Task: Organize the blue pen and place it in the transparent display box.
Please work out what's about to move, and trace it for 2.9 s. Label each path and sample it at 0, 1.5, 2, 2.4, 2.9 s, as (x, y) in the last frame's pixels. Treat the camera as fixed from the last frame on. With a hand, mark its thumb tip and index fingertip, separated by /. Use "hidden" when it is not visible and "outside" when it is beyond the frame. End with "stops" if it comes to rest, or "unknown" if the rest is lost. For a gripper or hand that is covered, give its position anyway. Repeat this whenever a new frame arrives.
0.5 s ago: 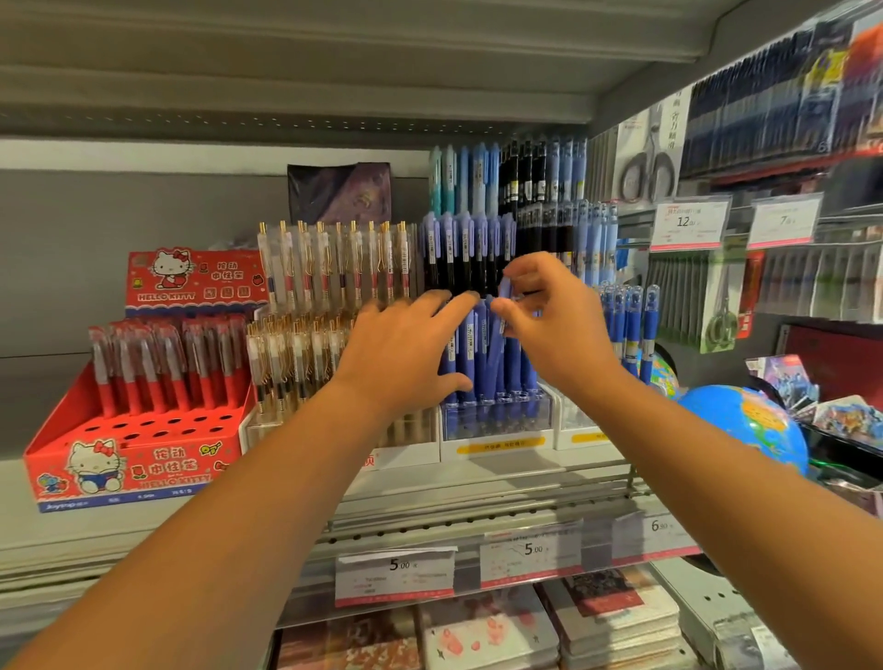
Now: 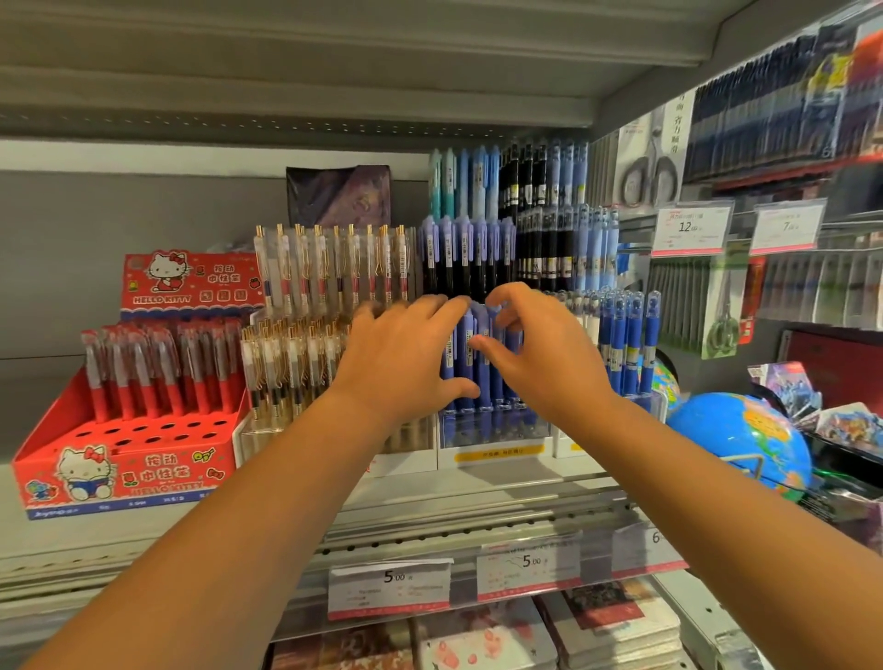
red Hello Kitty pen display box: (149, 391) (149, 391) (165, 382) stops
left hand: (484, 383)/(466, 287) (96, 357)/(70, 333) (131, 441)/(124, 437) (245, 393)/(251, 355) (273, 408)/(275, 356)
right hand: (472, 336)/(486, 302) (258, 384)/(255, 341) (212, 447)/(219, 453) (377, 365)/(408, 337) (373, 400)/(396, 347)

